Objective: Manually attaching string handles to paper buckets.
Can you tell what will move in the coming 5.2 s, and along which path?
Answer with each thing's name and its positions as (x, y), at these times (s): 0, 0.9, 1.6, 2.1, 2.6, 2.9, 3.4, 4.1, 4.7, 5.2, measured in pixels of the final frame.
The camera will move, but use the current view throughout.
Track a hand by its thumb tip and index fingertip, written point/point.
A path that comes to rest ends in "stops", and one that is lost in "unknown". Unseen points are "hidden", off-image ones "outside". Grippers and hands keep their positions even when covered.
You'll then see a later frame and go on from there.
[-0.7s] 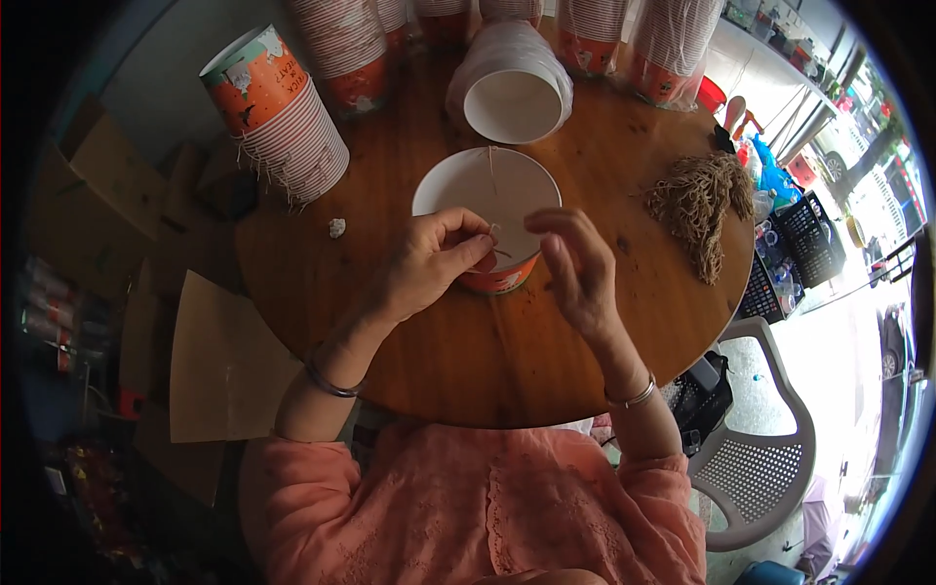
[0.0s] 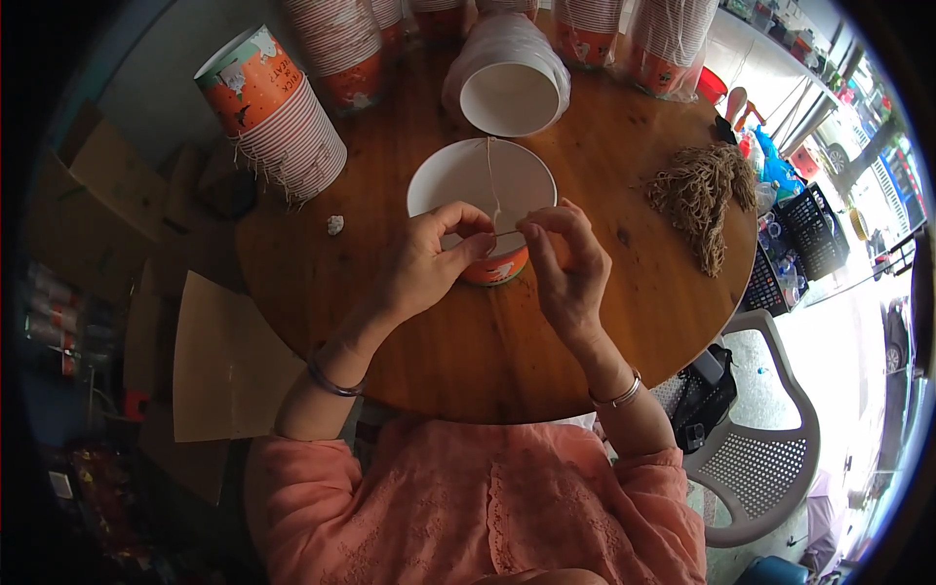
orange paper bucket with white interior: (483, 202) (484, 205) (488, 212) (489, 214) (491, 215) (484, 217) (479, 217) (467, 213) stops
thin tan string handle: (496, 205) (492, 188) (505, 199) (510, 201) (508, 206) (506, 208) (502, 211) (473, 211) (480, 223) (483, 197)
left hand: (492, 237)/(492, 236) (470, 240)/(468, 223) (468, 248)/(473, 240) (473, 255)/(477, 247) (466, 243)/(467, 240) (478, 259)/(485, 251) (483, 263)/(487, 250) (471, 253)/(487, 256) (481, 281)/(477, 276) (481, 286)/(476, 283)
right hand: (525, 231)/(530, 227) (493, 229)/(486, 232) (499, 254)/(491, 256) (499, 263)/(499, 259) (497, 276)/(495, 268) (502, 264)/(501, 254) (499, 265)/(493, 256) (496, 275)/(495, 254) (507, 238)/(508, 227) (497, 231)/(496, 221)

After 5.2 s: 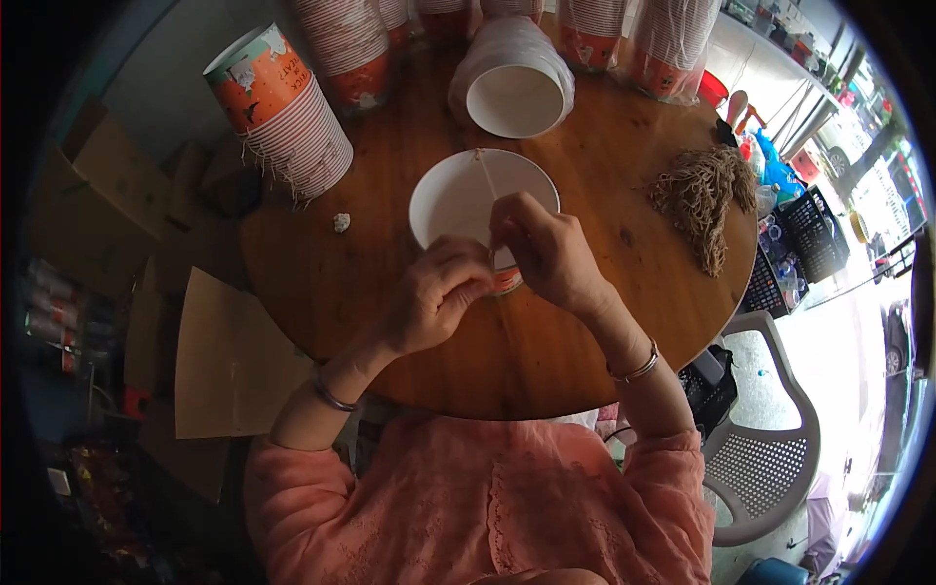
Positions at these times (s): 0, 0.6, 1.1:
orange paper bucket with white interior: (481, 214) (497, 224) (502, 218)
thin tan string handle: (493, 195) (525, 173) (549, 226)
left hand: (490, 282)/(485, 279) (504, 248)/(500, 236) (490, 278)/(482, 281)
right hand: (506, 228)/(505, 218) (503, 223)/(504, 207) (585, 161)/(588, 156)

